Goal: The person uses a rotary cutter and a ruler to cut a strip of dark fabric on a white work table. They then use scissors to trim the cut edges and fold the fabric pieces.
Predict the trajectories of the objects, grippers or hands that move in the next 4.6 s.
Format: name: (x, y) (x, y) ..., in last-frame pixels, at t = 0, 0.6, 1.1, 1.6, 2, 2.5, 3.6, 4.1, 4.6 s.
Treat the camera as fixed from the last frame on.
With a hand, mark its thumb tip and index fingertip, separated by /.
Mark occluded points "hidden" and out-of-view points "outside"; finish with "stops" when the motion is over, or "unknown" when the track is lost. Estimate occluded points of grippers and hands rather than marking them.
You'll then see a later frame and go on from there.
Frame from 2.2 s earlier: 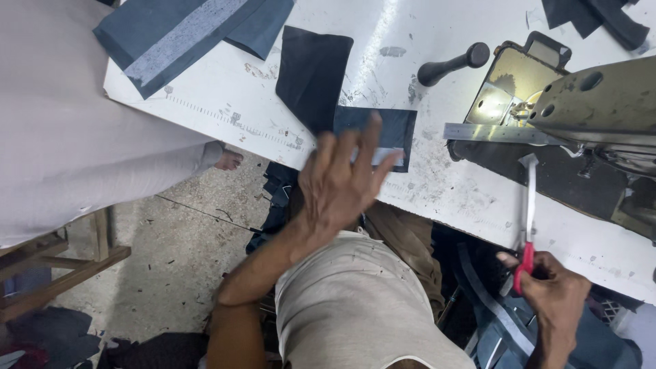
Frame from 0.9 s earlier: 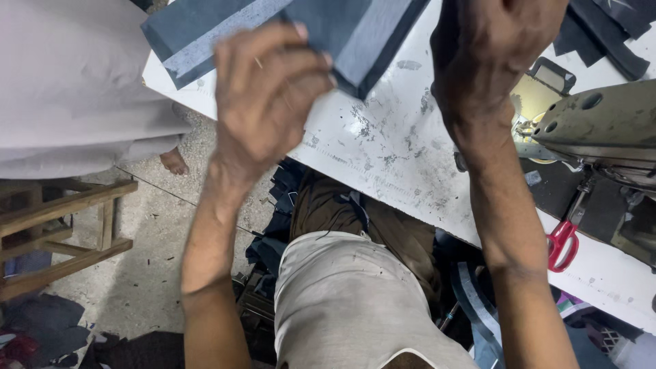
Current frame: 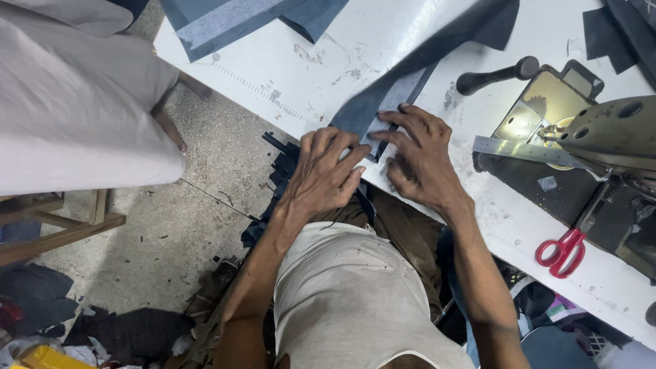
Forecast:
dark blue fabric strip with pale tape and orange marking: (415, 70) (407, 75) (406, 70) (400, 77) stops
left hand: (355, 170)/(366, 146) (362, 146)/(358, 139) (357, 153)/(357, 144) (356, 156)/(359, 147) (357, 155)/(357, 150) (353, 156)/(342, 131) (363, 151)/(356, 147) (366, 151)/(360, 147) (370, 153)/(366, 133)
right hand: (392, 161)/(376, 136) (374, 149)/(378, 139) (367, 152)/(370, 144) (365, 161)/(371, 149) (365, 159)/(371, 150) (370, 160)/(376, 151) (369, 155)/(375, 145) (372, 156)/(377, 150) (383, 150)/(383, 150)

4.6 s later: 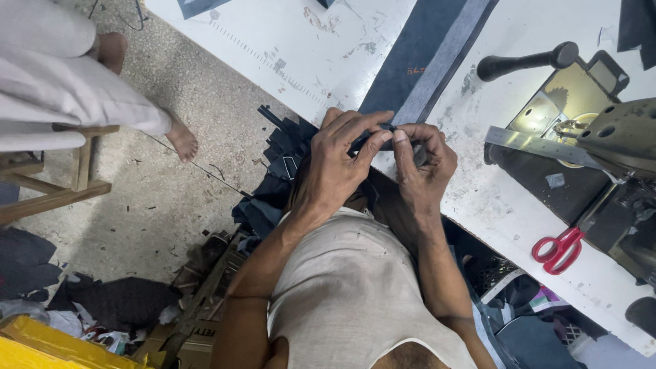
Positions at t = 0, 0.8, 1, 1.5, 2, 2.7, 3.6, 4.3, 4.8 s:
dark blue fabric strip with pale tape and orange marking: (430, 55) (382, 158) (381, 157) (382, 155) (375, 152) (347, 66) (344, 69) (347, 64) (398, 58)
black pestle-shaped hammer: (527, 62) (527, 62) (530, 68) (454, 69) (508, 106) (508, 127) (501, 114) (500, 126) (516, 69)
left hand: (387, 137)/(386, 114) (420, 97)/(412, 84) (422, 95)/(416, 85) (400, 97)/(412, 74) (410, 95)/(395, 85) (450, 155)/(452, 127) (436, 136)/(450, 71) (425, 114)/(440, 56) (413, 124)/(427, 110)
right hand: (399, 135)/(400, 135) (485, 153)/(524, 133) (521, 74)/(573, 49) (462, 65)/(461, 59) (522, 91)/(517, 91) (505, 121)/(504, 121) (538, 95)/(529, 95) (514, 114)/(516, 112) (509, 87)/(539, 64)

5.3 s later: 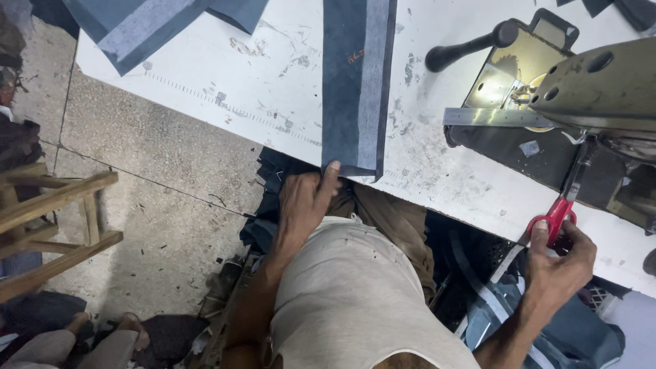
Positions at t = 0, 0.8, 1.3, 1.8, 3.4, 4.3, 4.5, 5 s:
dark blue fabric strip with pale tape and orange marking: (357, 70) (344, 80) (352, 80) (347, 84) outside hidden hidden hidden
dark blue fabric strip with pale tape: (141, 23) (141, 23) (141, 23) (141, 23) hidden (482, 20) (416, 43) (407, 48)
red-handled scissors: (562, 205) (427, 248) (418, 228) (421, 228) (590, 235) (586, 222) stops
black pestle-shaped hammer: (472, 46) (472, 46) (472, 46) (472, 46) (472, 46) (486, 41) (490, 40) (412, 151)
left hand: (333, 169)/(328, 197) (347, 190)/(353, 185) (356, 188)/(368, 189) (358, 191)/(371, 197) unknown
right hand: (540, 228)/(563, 229) (410, 273)/(444, 259) (421, 252)/(437, 237) (426, 250)/(439, 236) (562, 260)/(587, 274) (475, 71)/(546, 16) (503, 28)/(481, 18) (395, 163)/(408, 151)

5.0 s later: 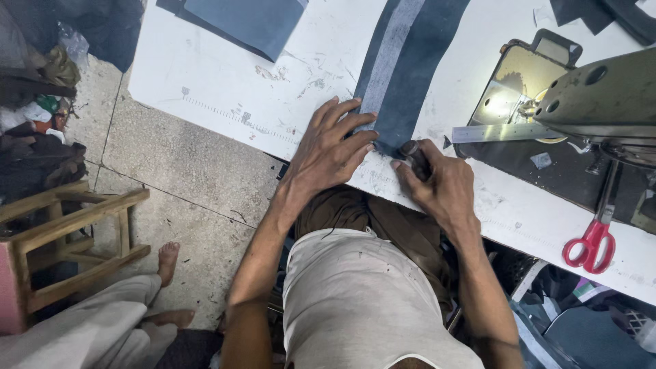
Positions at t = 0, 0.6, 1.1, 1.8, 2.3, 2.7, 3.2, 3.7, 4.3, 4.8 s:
dark blue fabric strip with pale tape: (405, 59) (397, 69) (391, 76) (392, 78) (397, 78) (398, 71) (399, 43) (406, 52) (407, 64) (404, 60)
black pestle-shaped hammer: (416, 159) (426, 141) (426, 140) (418, 148) (423, 149) (408, 140) (413, 140) (416, 144) (418, 146) (398, 132)
left hand: (369, 150)/(374, 138) (375, 140)/(368, 140) (373, 145)/(366, 143) (374, 145)/(367, 143) (363, 141)/(355, 138) (365, 142)/(358, 140) (358, 141)/(352, 133) (353, 140)/(350, 136) stops
right hand: (398, 166)/(410, 155) (400, 145)/(410, 151) (396, 150)/(405, 150) (399, 145)/(404, 144) (401, 146)/(404, 144) (385, 144)/(385, 141) (383, 141)/(383, 141) (381, 142)/(383, 142) (373, 136)/(376, 132) (366, 135)/(368, 134)

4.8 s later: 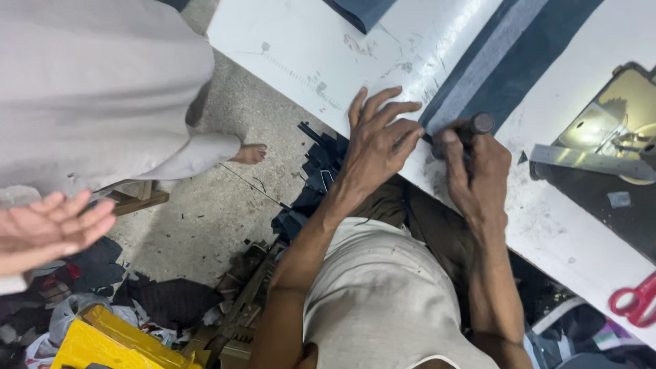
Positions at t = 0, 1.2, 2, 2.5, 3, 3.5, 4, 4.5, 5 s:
dark blue fabric strip with pale tape: (502, 56) (443, 113) (427, 104) (419, 97) (426, 102) (417, 91) (416, 91) stops
black pestle-shaped hammer: (461, 134) (522, 201) (490, 205) (493, 192) (507, 183) (503, 180) (506, 179) (503, 186) (495, 191)
left hand: (422, 135)/(419, 132) (346, 86)/(373, 66) (458, 188)/(477, 166) (462, 187)/(470, 168) (471, 171)/(462, 162) (470, 162)/(457, 153) (475, 159)/(459, 151) (463, 171)/(452, 165) (461, 174)/(450, 167)
right hand: (446, 130)/(446, 129) (520, 197)/(529, 174) (491, 208)/(489, 185) (487, 198)/(499, 186) (492, 180)/(503, 183) (488, 176)/(497, 183) (491, 172)/(498, 182) (482, 183)/(489, 188) (479, 187)/(486, 191)

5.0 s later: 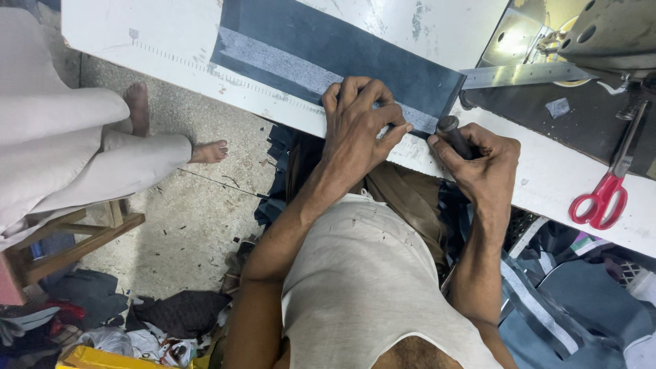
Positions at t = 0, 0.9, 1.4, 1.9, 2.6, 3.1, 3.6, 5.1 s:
dark blue fabric strip with pale tape: (338, 57) (340, 61) (329, 62) (353, 70) (353, 66) (352, 70) (402, 79) (399, 76)
black pestle-shaped hammer: (454, 138) (451, 137) (466, 164) (487, 154) (438, 136) (445, 148) (473, 141) (464, 140)
left hand: (412, 131)/(399, 126) (412, 134)/(403, 126) (409, 133)/(400, 127) (403, 124)/(391, 117) (374, 119)/(363, 110) (376, 119)/(365, 112) (420, 131)/(408, 120) (373, 113)/(362, 104)
right hand: (436, 139)/(445, 142) (433, 143)/(449, 151) (451, 158)/(451, 155) (472, 145)/(472, 144) (423, 133)/(427, 131) (410, 128)/(415, 125) (456, 136)/(459, 136) (442, 128)/(444, 126)

